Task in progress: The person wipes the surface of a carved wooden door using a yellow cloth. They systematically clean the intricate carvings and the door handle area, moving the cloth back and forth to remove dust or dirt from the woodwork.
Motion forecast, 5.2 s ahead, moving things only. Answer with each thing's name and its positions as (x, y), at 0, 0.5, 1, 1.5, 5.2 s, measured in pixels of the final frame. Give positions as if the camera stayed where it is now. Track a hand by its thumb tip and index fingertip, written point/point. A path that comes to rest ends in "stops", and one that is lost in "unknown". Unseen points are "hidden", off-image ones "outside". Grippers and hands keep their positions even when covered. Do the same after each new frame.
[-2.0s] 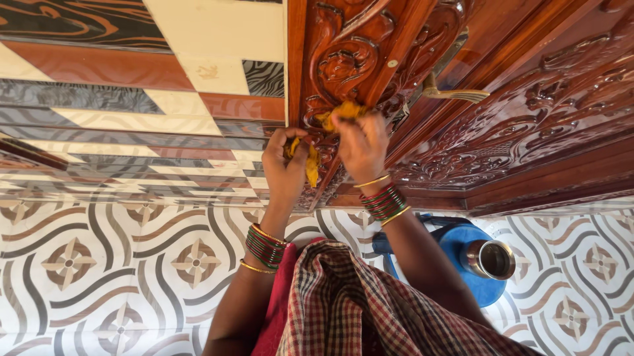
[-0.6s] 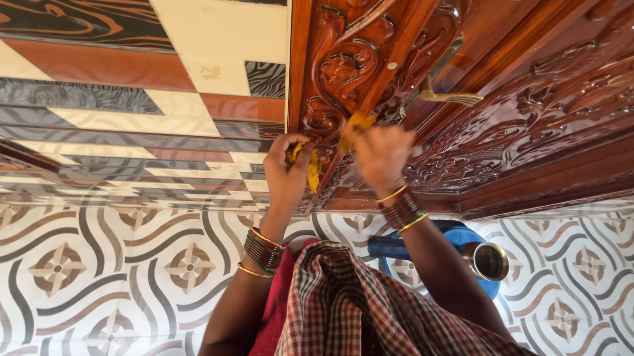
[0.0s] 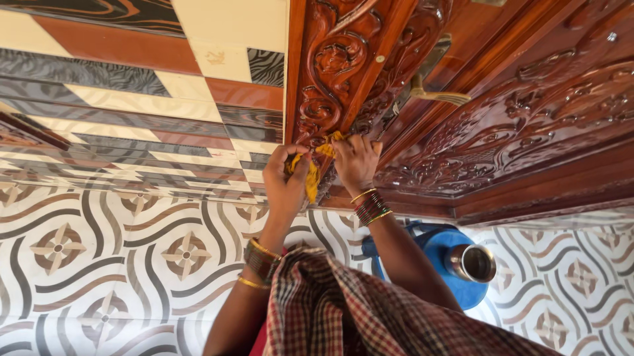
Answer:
yellow cloth: (307, 175) (304, 191) (266, 178) (288, 127) (337, 124)
yellow cloth: (330, 145) (336, 134) (279, 117) (311, 46) hidden
left hand: (303, 159)/(304, 153) (301, 177)/(303, 172) (266, 160)/(266, 156) (289, 109)/(292, 101) (344, 106)/(346, 99)
right hand: (336, 140)/(337, 141) (339, 127)/(341, 129) (285, 117)/(280, 113) (311, 40)/(312, 45) unknown

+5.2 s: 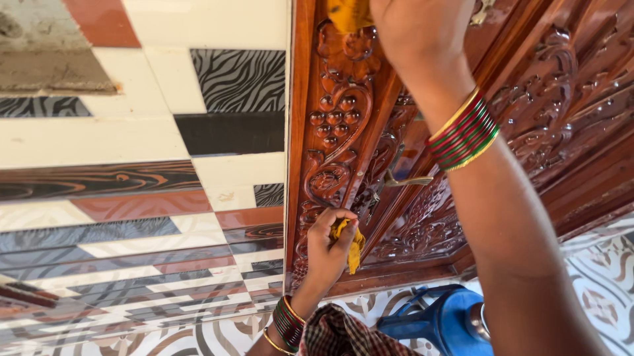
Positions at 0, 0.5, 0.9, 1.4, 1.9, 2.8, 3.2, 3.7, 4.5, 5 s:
yellow cloth: (350, 240) (331, 226) (323, 237) (315, 264) (311, 279) (286, 298) (281, 310) (288, 339) (290, 338) (308, 329)
yellow cloth: hidden hidden (391, 85) (359, 189) (352, 215) (337, 241) (321, 251) (314, 264) (303, 264) (309, 270)
left hand: (352, 224)/(352, 218) (326, 210)/(329, 203) (323, 218)/(322, 213) (312, 245)/(312, 241) (310, 261)/(310, 256) (284, 281)/(284, 276) (277, 295)/(277, 289) (280, 323)/(280, 319) (283, 324)/(283, 320) (302, 315)/(303, 310)

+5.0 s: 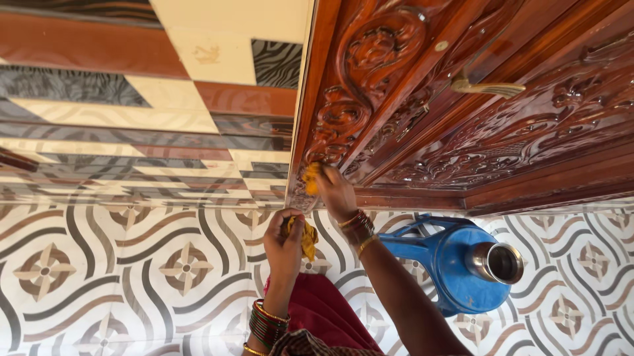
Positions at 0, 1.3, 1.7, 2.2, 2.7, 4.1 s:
yellow cloth: (303, 235) (304, 232) (310, 245) (343, 186) (312, 177) (331, 143)
yellow cloth: (312, 178) (328, 166) (288, 200) (276, 176) (256, 173) (259, 170)
left hand: (299, 219)/(300, 214) (300, 215)/(300, 211) (301, 203)/(302, 200) (280, 176)/(290, 171) (262, 167)/(271, 169) (262, 161)/(274, 163)
right hand: (319, 176)/(319, 171) (330, 166)/(334, 160) (312, 217)/(311, 203) (343, 189)/(353, 180) (316, 177)/(318, 166) (329, 139)/(338, 137)

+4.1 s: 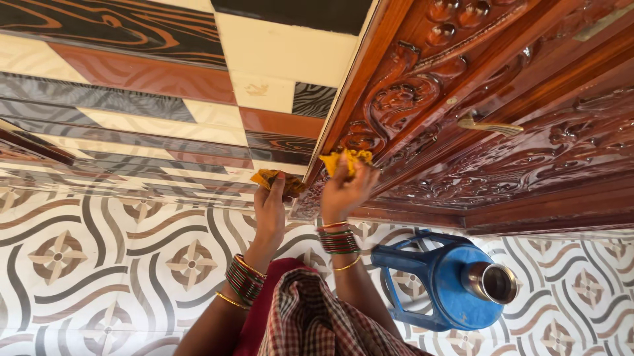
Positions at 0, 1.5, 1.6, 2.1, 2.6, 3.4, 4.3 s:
yellow cloth: (345, 162) (361, 165) (353, 174) (427, 81) (405, 86) (425, 32) (477, 54)
yellow cloth: (276, 182) (293, 177) (294, 179) (303, 168) (312, 157) (331, 114) (378, 86)
left hand: (280, 174)/(290, 176) (297, 173)/(305, 176) (299, 175)/(307, 178) (305, 163)/(314, 165) (315, 151)/(329, 153) (353, 124)/(355, 109) (395, 104)/(415, 81)
right hand: (343, 158)/(352, 157) (352, 173)/(355, 161) (343, 184)/(344, 174) (416, 104)/(439, 88) (398, 102)/(409, 91) (411, 57)/(429, 35) (478, 65)/(511, 46)

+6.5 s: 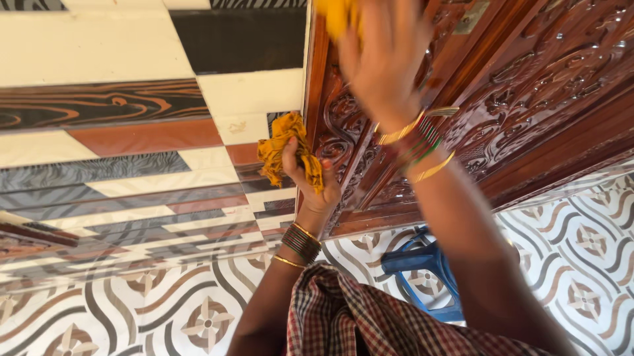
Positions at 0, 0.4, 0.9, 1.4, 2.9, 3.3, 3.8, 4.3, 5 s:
yellow cloth: (339, 16) (370, 40) (344, 141) (320, 113) (333, 173) (357, 166) (412, 75) (401, 112) (417, 172)
yellow cloth: (287, 148) (272, 146) (271, 165) (270, 162) (264, 189) (298, 177) (357, 139) (371, 133) (390, 156)
left hand: (326, 158)/(292, 142) (307, 155)/(280, 135) (293, 177)/(284, 160) (293, 172)/(281, 155) (282, 195)/(276, 181) (325, 186)/(315, 167) (382, 151)/(374, 130) (390, 141)/(386, 118) (404, 166)/(401, 149)
right hand: (353, 47)/(371, 38) (363, 67)/(377, 61) (336, 150)/(345, 148) (311, 140)/(312, 128) (323, 183)/(327, 172) (359, 174)/(367, 174) (402, 100)/(403, 92) (403, 132)/(398, 123) (428, 163)/(422, 144)

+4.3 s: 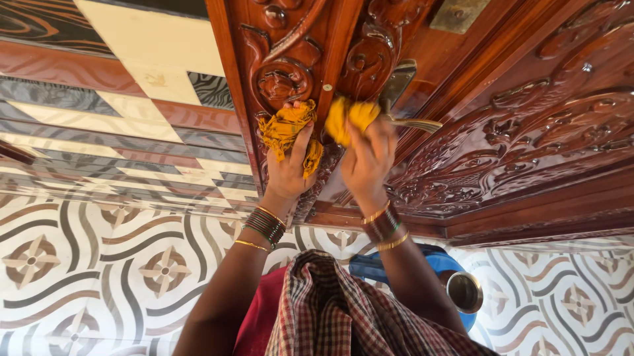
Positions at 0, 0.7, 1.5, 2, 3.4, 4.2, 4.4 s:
yellow cloth: (351, 119) (346, 193) (339, 213) (361, 172) (329, 148) (319, 147) (320, 150)
yellow cloth: (290, 134) (319, 166) (330, 186) (332, 201) (292, 197) (280, 198) (272, 198)
left hand: (317, 150)/(308, 121) (334, 182)/(333, 162) (346, 193)/(345, 178) (347, 193)/(343, 180) (302, 178)/(298, 168) (290, 179)/(287, 168) (284, 175)/(281, 164)
right hand: (350, 143)/(343, 131) (361, 185)/(361, 162) (363, 174)/(352, 177) (378, 172)/(370, 175) (320, 165)/(331, 145) (312, 162)/(325, 142) (316, 161)/(328, 139)

